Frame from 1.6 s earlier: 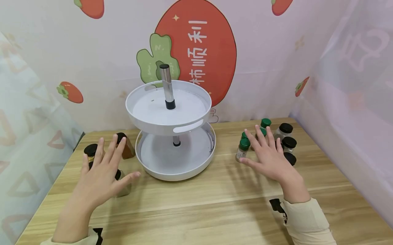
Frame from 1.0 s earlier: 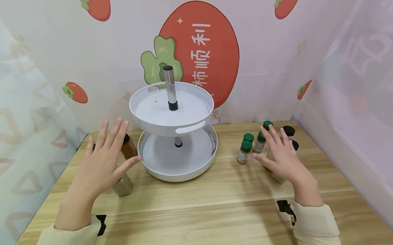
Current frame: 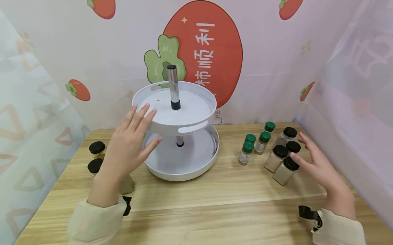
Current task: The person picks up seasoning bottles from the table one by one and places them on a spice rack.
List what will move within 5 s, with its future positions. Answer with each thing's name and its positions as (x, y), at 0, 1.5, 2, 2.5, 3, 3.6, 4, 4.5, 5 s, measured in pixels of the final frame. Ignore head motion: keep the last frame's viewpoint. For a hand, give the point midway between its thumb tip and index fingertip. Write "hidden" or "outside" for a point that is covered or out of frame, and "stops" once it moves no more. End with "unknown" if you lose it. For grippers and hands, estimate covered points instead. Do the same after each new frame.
black-capped jar of pale beige powder: (286, 171) (286, 171) (285, 169) (286, 168) (286, 165) (289, 160) (290, 158) (290, 154) (289, 149)
right hand: (296, 143) (289, 166) (284, 168) (285, 168) (288, 168) (291, 165) (293, 162) (293, 159) (295, 157)

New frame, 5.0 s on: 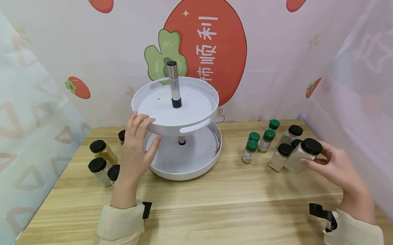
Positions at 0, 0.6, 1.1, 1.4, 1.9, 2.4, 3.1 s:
black-capped jar of pale beige powder: (303, 155) (292, 143) (268, 132) (258, 124) (245, 112) (239, 92) (214, 73)
right hand: (301, 157) (291, 144) (267, 132) (256, 124) (242, 111) (236, 91) (210, 71)

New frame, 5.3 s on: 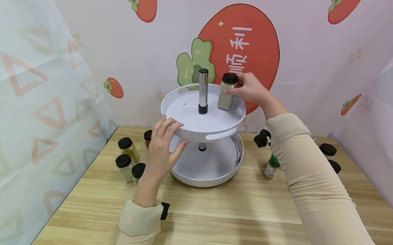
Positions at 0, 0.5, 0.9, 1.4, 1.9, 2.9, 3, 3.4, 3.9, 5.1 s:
right hand: (223, 86) (223, 87) (223, 88) (225, 87) (241, 79) (287, 120) (290, 127) (306, 144) (325, 153) (331, 166)

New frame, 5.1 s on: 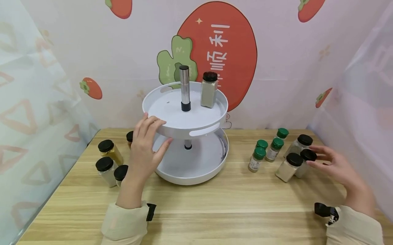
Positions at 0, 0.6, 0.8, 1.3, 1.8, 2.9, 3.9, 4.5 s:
black-capped jar of gray seasoning: (305, 163) (306, 163) (305, 162) (306, 162) (306, 162) (314, 150) (307, 139) (291, 127)
right hand: (308, 155) (305, 162) (305, 161) (304, 163) (305, 163) (316, 151) (307, 139) (292, 126)

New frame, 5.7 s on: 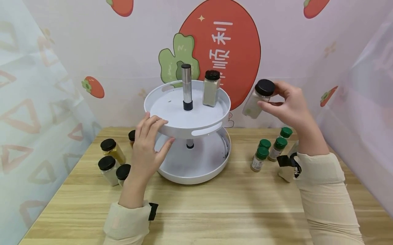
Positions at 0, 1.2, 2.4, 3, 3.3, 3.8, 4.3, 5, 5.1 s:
black-capped jar of gray seasoning: (259, 99) (217, 90) (220, 97) stops
right hand: (258, 96) (216, 85) (218, 92) (219, 92) (221, 92) (233, 90) (252, 99) (281, 126) (282, 129)

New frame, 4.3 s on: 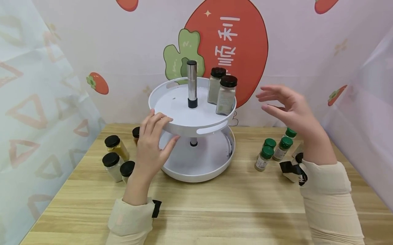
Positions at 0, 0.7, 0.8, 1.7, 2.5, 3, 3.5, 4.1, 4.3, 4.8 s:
black-capped jar of cream powder: (293, 170) (293, 170) (293, 170) (293, 170) (293, 170) (293, 170) (301, 168) (300, 168) (300, 168) (297, 166)
right hand: (259, 98) (288, 125) (289, 129) (308, 151) (299, 158) (297, 162) (296, 166) stops

